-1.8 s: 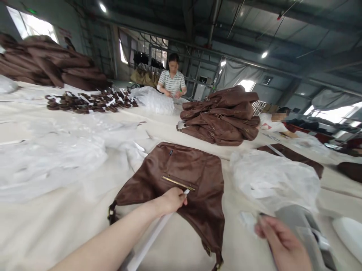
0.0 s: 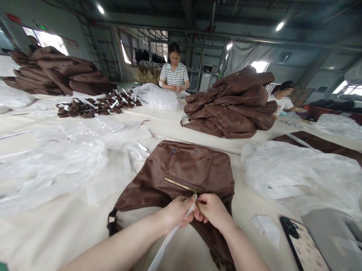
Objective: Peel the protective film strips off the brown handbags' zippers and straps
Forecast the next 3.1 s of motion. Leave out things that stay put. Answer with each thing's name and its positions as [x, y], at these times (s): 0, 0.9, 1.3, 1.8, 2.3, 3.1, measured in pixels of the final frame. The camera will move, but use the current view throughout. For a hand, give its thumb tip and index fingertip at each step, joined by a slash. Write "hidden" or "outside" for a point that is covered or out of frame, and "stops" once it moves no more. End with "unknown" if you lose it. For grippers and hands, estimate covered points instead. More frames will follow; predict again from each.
long white protective strip: [170, 236] [195, 199] [170, 239] [150, 242] [188, 245] [184, 256]
left hand: [197, 194]/[195, 217] [189, 205]/[191, 210] [192, 195]/[189, 205] [191, 207]/[186, 208] [197, 218]/[193, 236] [206, 235]/[212, 208]
right hand: [192, 201]/[195, 210] [195, 201]/[194, 213] [191, 200]/[191, 212] [192, 199]/[193, 215] [199, 199]/[195, 201] [220, 197]/[219, 201]

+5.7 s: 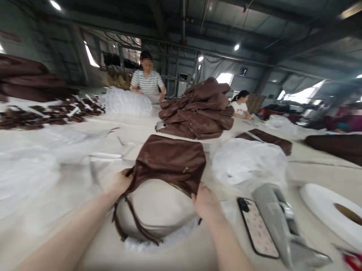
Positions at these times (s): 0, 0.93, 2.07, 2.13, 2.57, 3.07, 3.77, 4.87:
brown leather handbag: [170, 162] hidden [139, 158] [139, 158] [161, 167] [170, 164] [173, 170] [174, 169]
long white protective strip: hidden hidden [87, 223] [77, 223] [28, 245] [53, 229] outside [73, 254]
right hand: [196, 194]/[200, 188] [232, 183]/[231, 185] [125, 160]/[121, 168] [127, 158]/[124, 165] [124, 229]/[125, 232] [123, 223]/[118, 223] [121, 193]/[119, 196] [113, 194]/[117, 198]

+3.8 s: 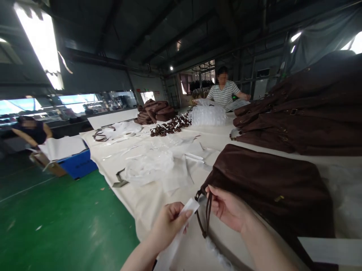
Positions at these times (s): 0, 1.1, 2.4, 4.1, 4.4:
brown leather handbag: [266, 184] [266, 184] [259, 183] [254, 182] [250, 178]
long white protective strip: [178, 237] [183, 216] [182, 247] [181, 258] [187, 255]
left hand: [191, 210]/[185, 222] [183, 218]/[177, 231] [196, 214]/[184, 230] [198, 201]/[197, 207] [201, 201]/[202, 205]
right hand: [210, 187]/[208, 190] [205, 186]/[205, 190] [201, 194]/[202, 203] [214, 188]/[214, 193] unknown

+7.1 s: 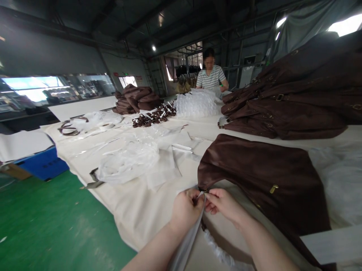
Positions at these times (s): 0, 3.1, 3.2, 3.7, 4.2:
brown leather handbag: [261, 173] [247, 172] [250, 171] stops
long white protective strip: [188, 241] [159, 244] [161, 242] [164, 232] [163, 236]
small piece of clear tape: hidden [264, 211] [210, 193] [190, 193] [191, 196]
left hand: [201, 197]/[203, 205] [189, 199]/[191, 208] [189, 199]/[192, 208] [188, 200]/[191, 207] [190, 201]/[192, 209]
right hand: [203, 194]/[205, 202] [268, 224]/[270, 223] [210, 195]/[214, 203] [189, 191]/[195, 201] [188, 196]/[194, 204]

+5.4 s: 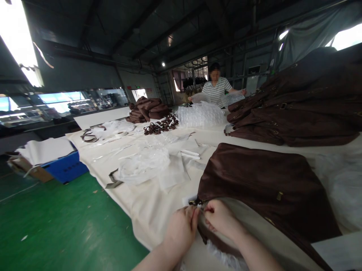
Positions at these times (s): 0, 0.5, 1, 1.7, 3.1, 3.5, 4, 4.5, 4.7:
brown leather handbag: [263, 182] [265, 182] [264, 182] [262, 180] [227, 184] stops
long white protective strip: [198, 211] [197, 213] [196, 215] [170, 252] [156, 205] stops
small white wrapping piece: hidden hidden hidden hidden outside outside [230, 204] stops
left hand: [198, 210]/[200, 220] [196, 224]/[200, 222] [194, 226]/[200, 213] [196, 212]/[194, 217] [182, 175]/[181, 169] [258, 199]/[259, 203] [234, 193]/[238, 207] [231, 197]/[232, 205] [230, 200]/[230, 209]
right hand: [203, 212]/[204, 216] [199, 211]/[200, 222] [198, 211]/[199, 222] [194, 205]/[196, 218] outside outside [237, 205]/[231, 205] [250, 212]/[251, 213] [252, 216]/[252, 220]

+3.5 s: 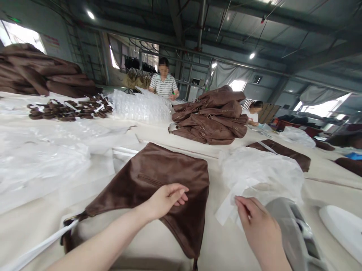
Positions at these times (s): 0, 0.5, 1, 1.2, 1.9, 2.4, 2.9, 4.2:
small white wrapping piece: [234, 200] [166, 201] [168, 196] [168, 198] [170, 200] [169, 203] [169, 198] [171, 196]
left hand: [188, 190]/[188, 193] [170, 189]/[172, 201] [167, 194]/[168, 201] [166, 196]/[166, 205] [168, 201]/[170, 210] [172, 197]/[173, 203] [165, 199]/[172, 202] [167, 203]/[174, 203]
right hand: [239, 204]/[236, 202] [172, 199]/[167, 201] [182, 202]/[182, 202] [182, 204]/[182, 207] [174, 206]/[172, 207] [174, 203]/[171, 211] [171, 197]/[169, 204] [173, 195]/[172, 205]

